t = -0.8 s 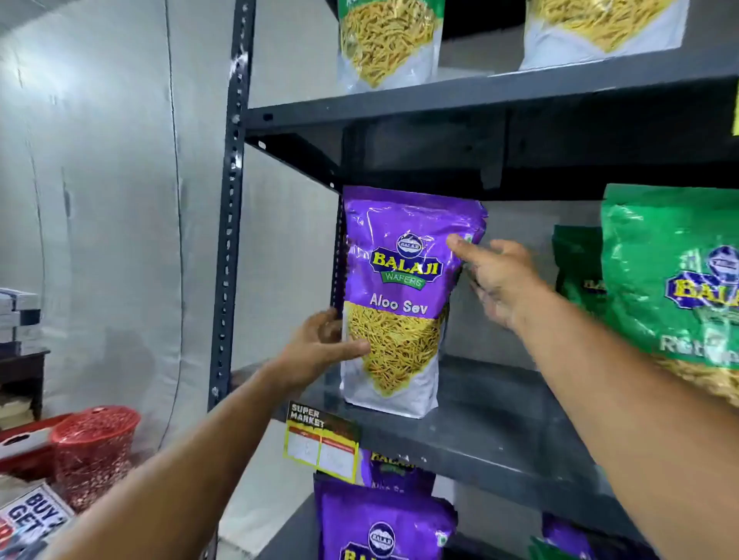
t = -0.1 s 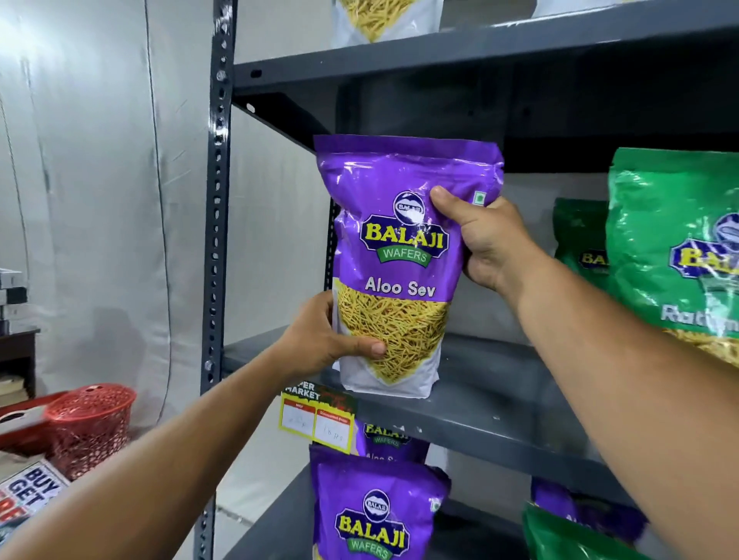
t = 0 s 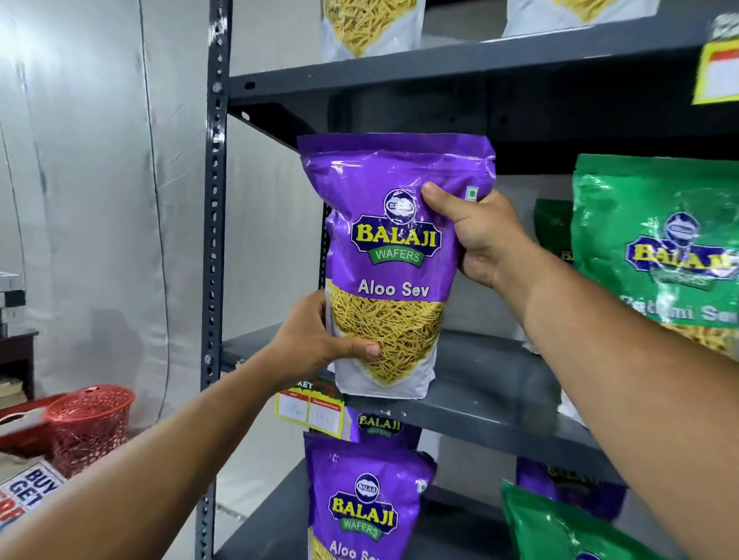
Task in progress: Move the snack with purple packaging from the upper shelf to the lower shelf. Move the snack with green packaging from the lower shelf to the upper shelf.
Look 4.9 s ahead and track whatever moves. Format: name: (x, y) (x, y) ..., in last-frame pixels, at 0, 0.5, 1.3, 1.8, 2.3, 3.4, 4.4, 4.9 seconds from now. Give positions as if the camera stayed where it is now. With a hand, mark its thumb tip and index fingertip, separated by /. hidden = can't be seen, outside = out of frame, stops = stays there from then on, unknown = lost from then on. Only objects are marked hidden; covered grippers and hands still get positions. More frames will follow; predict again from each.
purple Balaji Aloo Sev snack bag: (389, 268) (429, 417) outside outside outside stops
green Balaji Ratlami Sev snack bag: (566, 536) (566, 536) (566, 536) (566, 536) (566, 536) outside (608, 441) (459, 276)
left hand: (379, 354)/(375, 312) outside/(395, 523) outside outside outside outside outside/(464, 497) (442, 394)/(425, 336)
right hand: (416, 194)/(418, 194) (481, 313)/(479, 289) (483, 484)/(471, 477) (471, 450)/(462, 451) (618, 559)/(636, 495) outside (685, 355)/(663, 366) (501, 210)/(499, 227)

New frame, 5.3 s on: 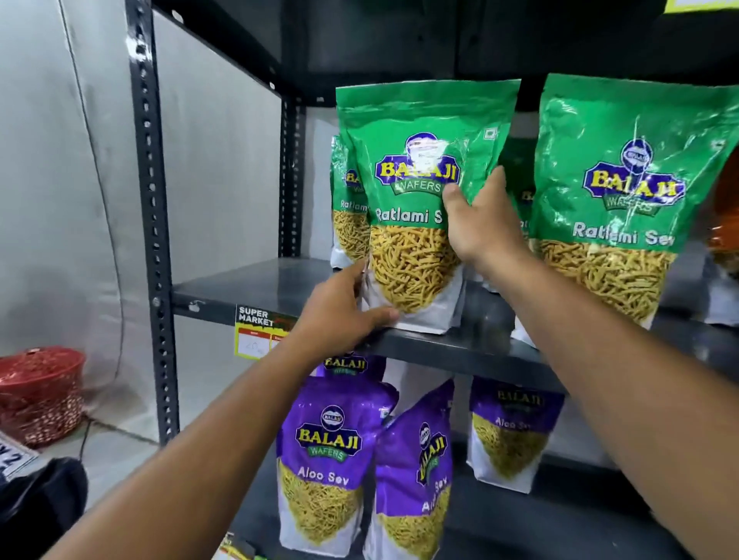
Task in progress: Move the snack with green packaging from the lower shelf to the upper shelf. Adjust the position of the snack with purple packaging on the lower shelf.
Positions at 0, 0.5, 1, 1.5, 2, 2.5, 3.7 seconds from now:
purple Balaji Aloo Sev snack bag: (413, 479) (413, 479) (413, 481) (511, 498) (543, 509) (548, 511) outside
left hand: (400, 317)/(376, 273) (376, 550)/(363, 508) (391, 524)/(395, 531) (461, 513)/(481, 522) (488, 516)/(502, 528) (489, 516)/(497, 521) (371, 309)/(357, 275)
right hand: (454, 185)/(496, 166) (487, 480)/(479, 461) (444, 475)/(437, 471) (541, 514)/(536, 507) (576, 528)/(568, 518) (595, 536)/(581, 531) (497, 372)/(487, 330)

